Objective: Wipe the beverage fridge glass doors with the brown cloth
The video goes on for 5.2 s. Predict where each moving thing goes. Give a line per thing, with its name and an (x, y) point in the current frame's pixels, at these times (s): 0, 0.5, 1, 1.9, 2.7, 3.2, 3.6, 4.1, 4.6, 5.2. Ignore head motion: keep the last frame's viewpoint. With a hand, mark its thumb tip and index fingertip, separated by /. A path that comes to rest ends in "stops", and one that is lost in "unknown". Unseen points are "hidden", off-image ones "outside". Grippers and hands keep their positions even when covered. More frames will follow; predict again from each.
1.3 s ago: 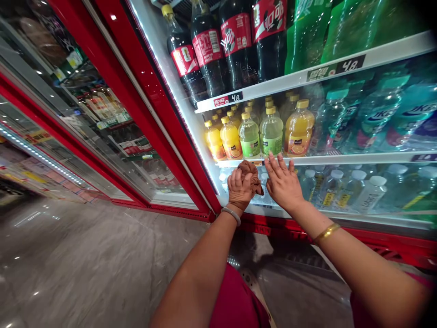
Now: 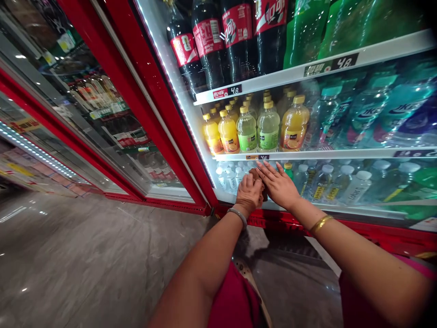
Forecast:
brown cloth: (257, 182) (257, 170) (261, 177) (304, 177) (327, 182) (342, 173) (359, 170) (385, 161) (380, 165) (402, 166)
left hand: (256, 188)/(256, 178) (262, 174)/(257, 166) (257, 178)/(257, 165) (292, 188)/(301, 168) (307, 185)/(316, 166) (314, 184)/(324, 163) (330, 185)/(340, 163) (349, 183)/(358, 158) (353, 184)/(360, 158) (387, 193)/(395, 159)
right hand: (266, 184)/(255, 169) (268, 190)/(261, 170) (278, 184)/(263, 181) (302, 185)/(293, 186) (326, 187)/(315, 187) (343, 182)/(330, 179) (356, 180)/(344, 176) (380, 170)/(370, 162) (372, 170)/(363, 164) (399, 166)/(390, 155)

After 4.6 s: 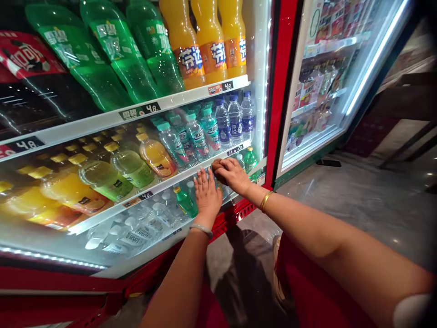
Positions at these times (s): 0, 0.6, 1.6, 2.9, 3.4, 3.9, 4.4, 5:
brown cloth: (221, 170) (228, 167) (235, 153) (243, 161) (244, 158) (248, 149) (256, 134) (272, 125)
left hand: (217, 189)/(209, 171) (232, 185)/(223, 165) (233, 170)/(235, 154) (238, 173)/(237, 157) (238, 170)/(239, 154) (242, 166)/(242, 149) (248, 158)/(252, 138) (262, 149)/(267, 130)
right hand: (219, 176)/(214, 173) (227, 168)/(221, 163) (233, 161)/(231, 154) (240, 169)/(236, 158) (243, 169)/(242, 155) (246, 161)/(245, 148) (252, 147)/(253, 133) (269, 137)/(269, 122)

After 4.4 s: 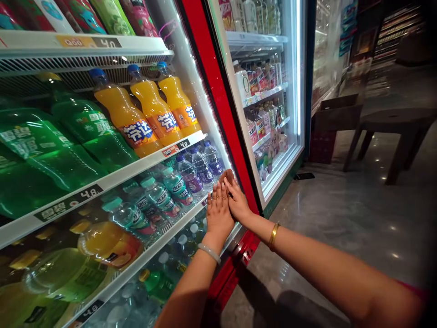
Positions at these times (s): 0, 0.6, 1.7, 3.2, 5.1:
brown cloth: (227, 179) (240, 167) hidden (248, 82) hidden
left hand: (226, 207)/(224, 187) (237, 191)/(236, 174) (248, 142)/(253, 123) (245, 98)/(231, 91) unknown
right hand: (227, 194)/(224, 179) (240, 179)/(236, 166) unknown

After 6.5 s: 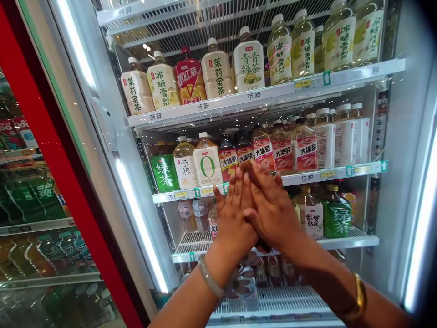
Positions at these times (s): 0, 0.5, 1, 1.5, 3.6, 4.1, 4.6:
brown cloth: (251, 175) (279, 189) (293, 203) (290, 199) hidden hidden outside
left hand: (252, 206)/(246, 178) (271, 219)/(271, 191) (290, 230)/(285, 202) (295, 227)/(293, 202) unknown
right hand: (245, 214)/(251, 173) (268, 227)/(276, 188) (286, 237)/(289, 202) (298, 245)/(289, 201) outside outside outside

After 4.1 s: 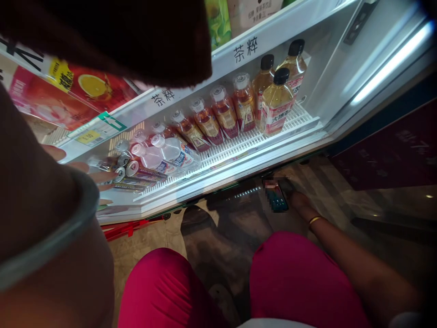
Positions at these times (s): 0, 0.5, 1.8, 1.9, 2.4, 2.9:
brown cloth: hidden (210, 232) (241, 255) (240, 255) stops

